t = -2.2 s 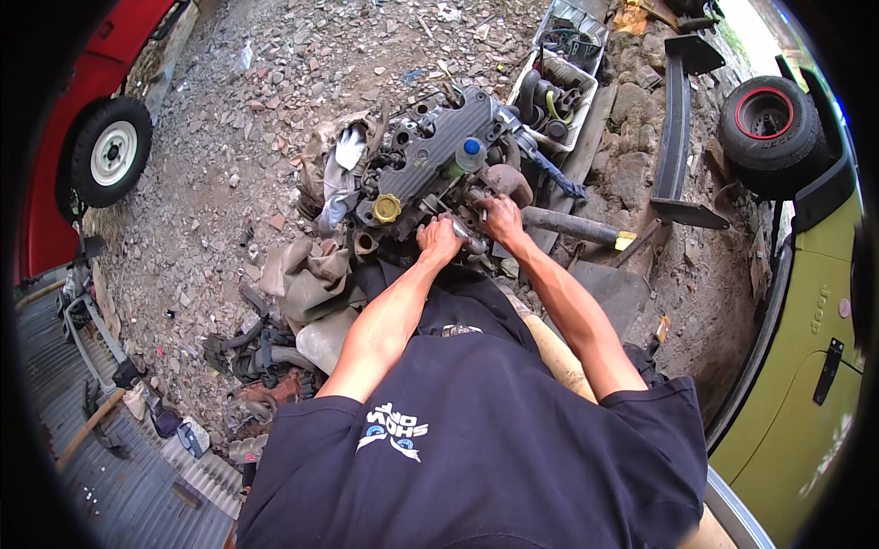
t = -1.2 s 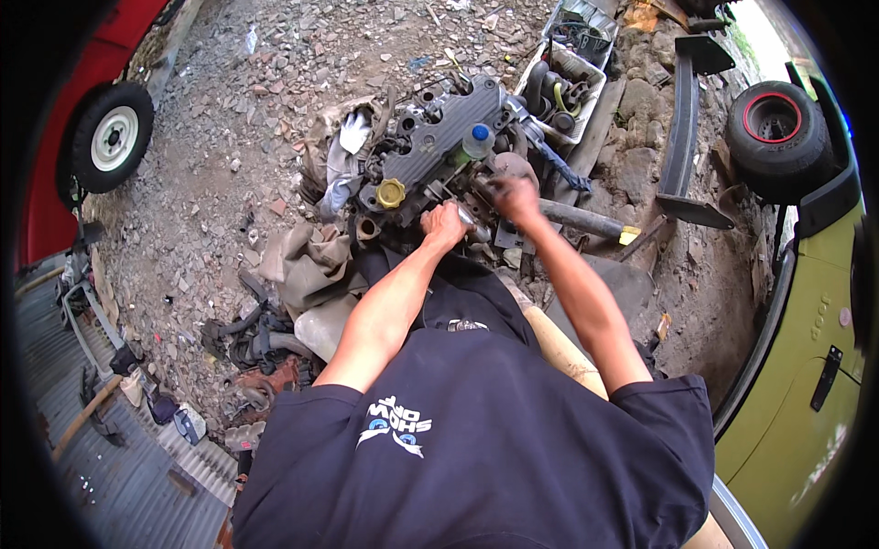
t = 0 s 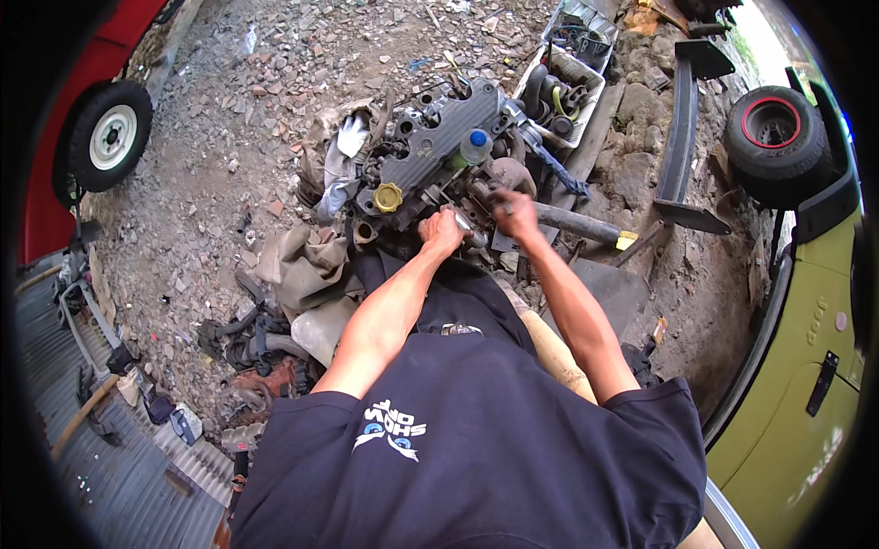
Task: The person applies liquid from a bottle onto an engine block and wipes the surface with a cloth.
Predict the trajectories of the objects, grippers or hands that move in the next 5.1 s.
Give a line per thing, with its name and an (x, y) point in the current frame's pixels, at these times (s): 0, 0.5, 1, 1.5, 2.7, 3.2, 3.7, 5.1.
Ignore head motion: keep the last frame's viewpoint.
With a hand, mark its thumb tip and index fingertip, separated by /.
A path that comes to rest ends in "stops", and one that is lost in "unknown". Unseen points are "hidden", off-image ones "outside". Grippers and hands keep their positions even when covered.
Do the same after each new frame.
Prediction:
small thin-handled brush: (500, 202) (515, 173) (498, 175) (489, 177) hidden (555, 186) (522, 219) (532, 311)
left hand: (471, 232)/(451, 215) (471, 234)/(450, 214) (472, 235)/(451, 212) (473, 236)/(452, 213) (473, 236)/(452, 209) (467, 235)/(446, 213) (461, 229)/(441, 207) (450, 237)/(463, 208)
right hand: (493, 206)/(486, 200) (507, 182)/(496, 180) (486, 187)/(480, 181) (492, 179)/(486, 173) (495, 183)/(486, 176) (536, 181)/(533, 176) (512, 209)/(510, 203) (527, 293)/(528, 288)

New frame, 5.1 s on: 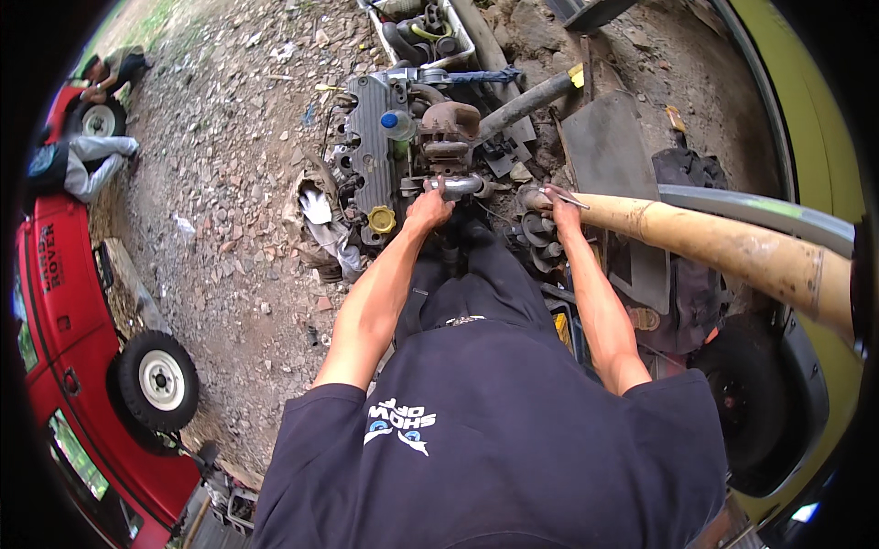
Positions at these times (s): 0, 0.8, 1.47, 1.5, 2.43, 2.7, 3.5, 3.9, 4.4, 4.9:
clear plastic bottle with blue cap and green liquid: (397, 128) (397, 128) (397, 128) (397, 128) (397, 128) (397, 128) (397, 128) (400, 130) (377, 121) (378, 158)
small thin-handled brush: (563, 198) (565, 211) (541, 145) (536, 140) (492, 90) (484, 95) (484, 104) (519, 109) (526, 96) (501, 89)
left hand: (452, 204)/(440, 175) (457, 205)/(440, 171) (462, 199)/(442, 173) (462, 199)/(442, 174) (456, 198)/(424, 196) (457, 199)/(425, 194) (433, 165)/(394, 166) (426, 136)/(386, 124) (399, 133)/(368, 119) (391, 167)/(382, 142)
right hand: (546, 188)/(544, 184) (548, 197)/(544, 189) (518, 139)/(516, 135) (515, 135)/(512, 131) (477, 99)/(472, 102) (472, 103)/(468, 106) (465, 96)/(459, 105) (500, 96)/(490, 105) (507, 86)/(497, 95) (484, 79)/(475, 92)

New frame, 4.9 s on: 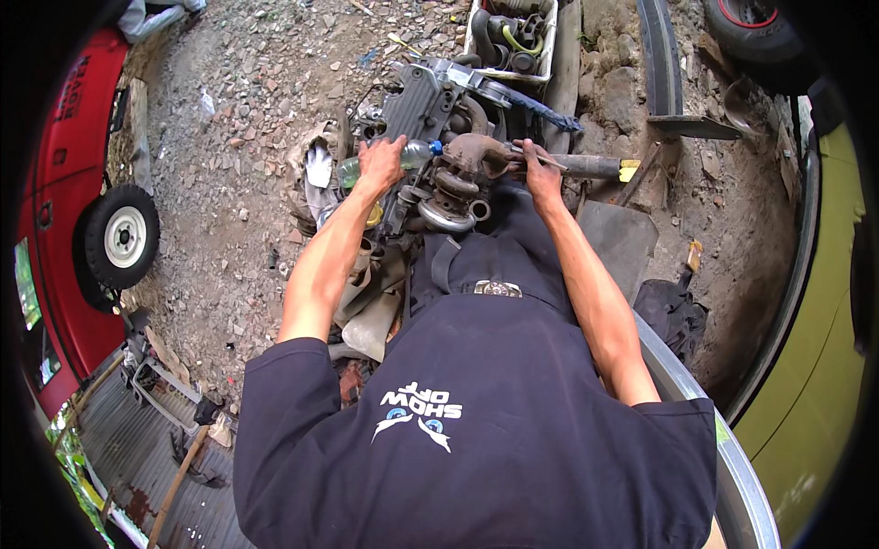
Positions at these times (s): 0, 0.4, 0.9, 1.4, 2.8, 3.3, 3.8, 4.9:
clear plastic bottle with blue cap and green liquid: (389, 162) (395, 145) (385, 146) (384, 142) (390, 144) (388, 161) (406, 130) (418, 138)
small thin-handled brush: (540, 156) (539, 158) (538, 159) (538, 158) (508, 146) (476, 133) (490, 137) (451, 130)
left hand: (400, 169)/(405, 141) (410, 143)/(421, 131) (401, 142)/(408, 135) (404, 138)/(405, 135) (401, 160)/(387, 134) (415, 162)/(383, 158) (427, 135)/(397, 130) (440, 146)/(404, 140)
right hand: (528, 140)/(514, 144) (528, 143)/(514, 146) (526, 145)/(513, 148) (528, 146)/(515, 149) (489, 140)/(491, 144) (466, 140)/(466, 139) (470, 141)/(471, 140) (453, 142)/(452, 141)

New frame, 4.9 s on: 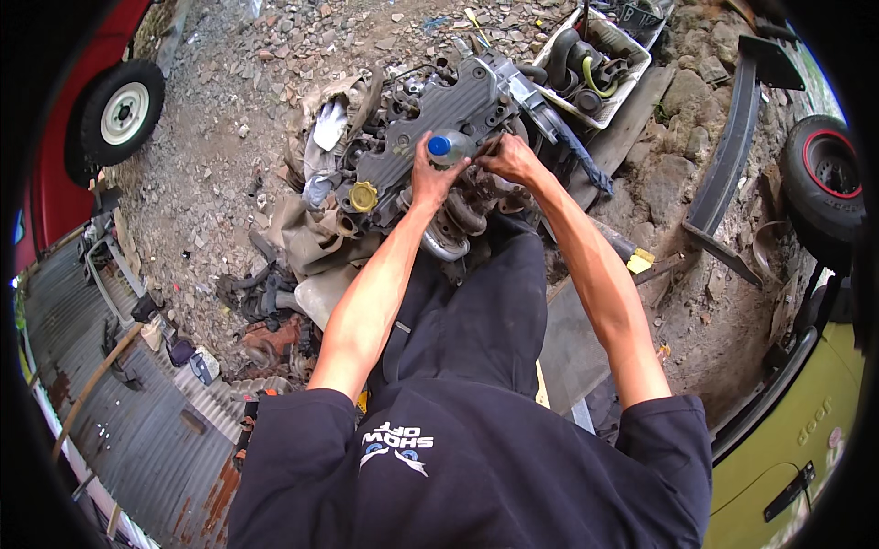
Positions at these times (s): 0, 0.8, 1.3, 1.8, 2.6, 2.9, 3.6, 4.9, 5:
small thin-handled brush: (489, 148) (504, 155) (513, 161) (507, 154) (500, 140) (503, 152) (509, 143) (529, 172) (523, 167)
left hand: (469, 161)/(434, 135) (495, 224)/(441, 182) (492, 222)/(443, 174) (486, 210)/(443, 172) stops
right hand: (485, 163)/(484, 159) (495, 168)/(491, 163) (497, 172)/(492, 166) (494, 165)/(491, 161) (488, 161)/(486, 156) (491, 163)/(489, 157) (490, 160)/(489, 155) (504, 178)/(502, 173) (505, 180)/(501, 173)

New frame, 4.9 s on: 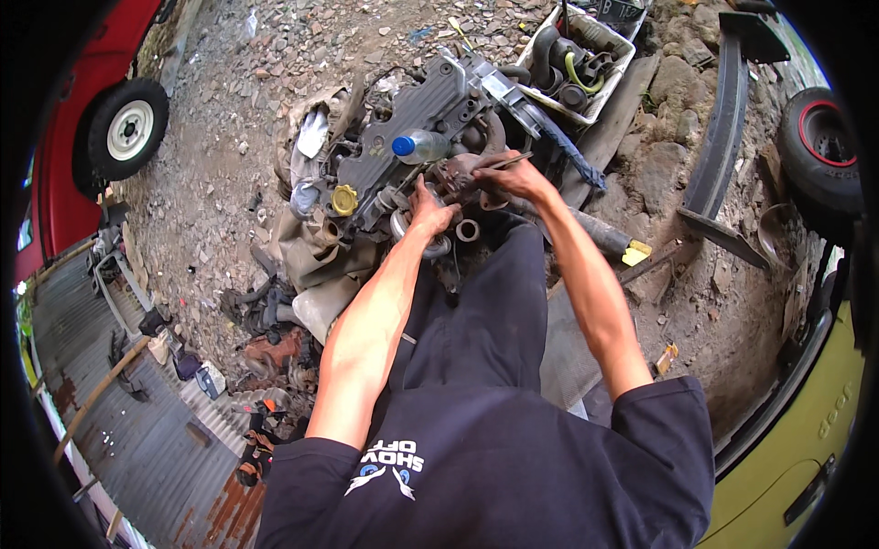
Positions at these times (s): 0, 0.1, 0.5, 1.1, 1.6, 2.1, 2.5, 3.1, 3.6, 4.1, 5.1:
small thin-handled brush: (504, 163) (496, 158) (505, 159) (489, 149) (467, 139) (473, 148) (465, 149) (480, 150) (500, 153) (522, 169) (509, 171)
right hand: (477, 171)/(477, 167) (478, 172)/(475, 166) (474, 155)/(475, 153) (472, 158)/(469, 156) (464, 155)/(456, 150) (460, 161)/(454, 160) (457, 163)/(452, 159) (463, 155)/(462, 151) (474, 156)/(473, 156) (496, 160)/(496, 159) (481, 169)/(481, 169)

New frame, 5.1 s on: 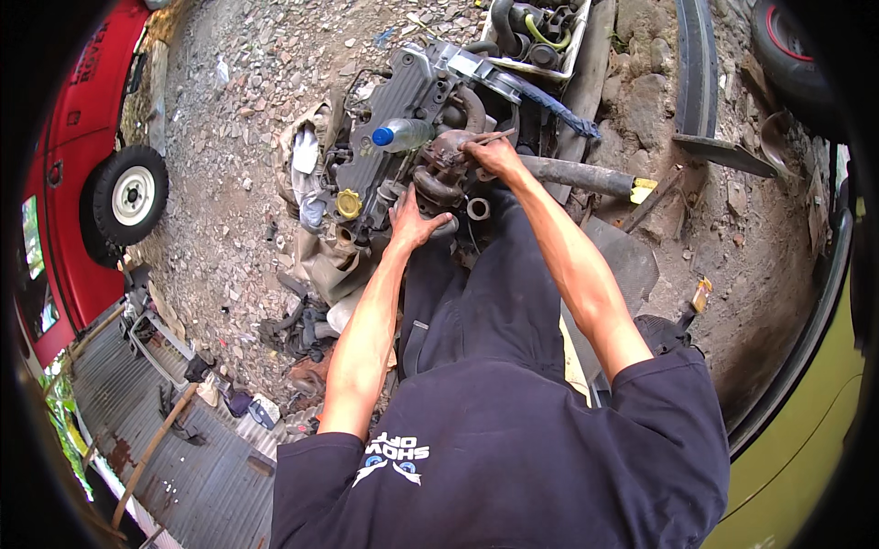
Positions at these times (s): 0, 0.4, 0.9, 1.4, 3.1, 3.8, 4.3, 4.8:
small thin-handled brush: (493, 137) (530, 139) (478, 168) (480, 167) (520, 152) (449, 149) stops
left hand: (452, 220)/(409, 181) (451, 201)/(404, 178) (419, 161)/(408, 154) (419, 150)/(415, 149) (420, 161)/(422, 163) (423, 170)/(424, 175) (422, 177)/(425, 179) (424, 170)/(426, 174)
right hand: (465, 142)/(466, 143) (499, 150)/(498, 162) (458, 175)/(456, 171) (459, 169)/(455, 172) (499, 150)/(504, 172) (452, 154)/(455, 160) (447, 161)/(465, 161) (456, 164)/(462, 165)

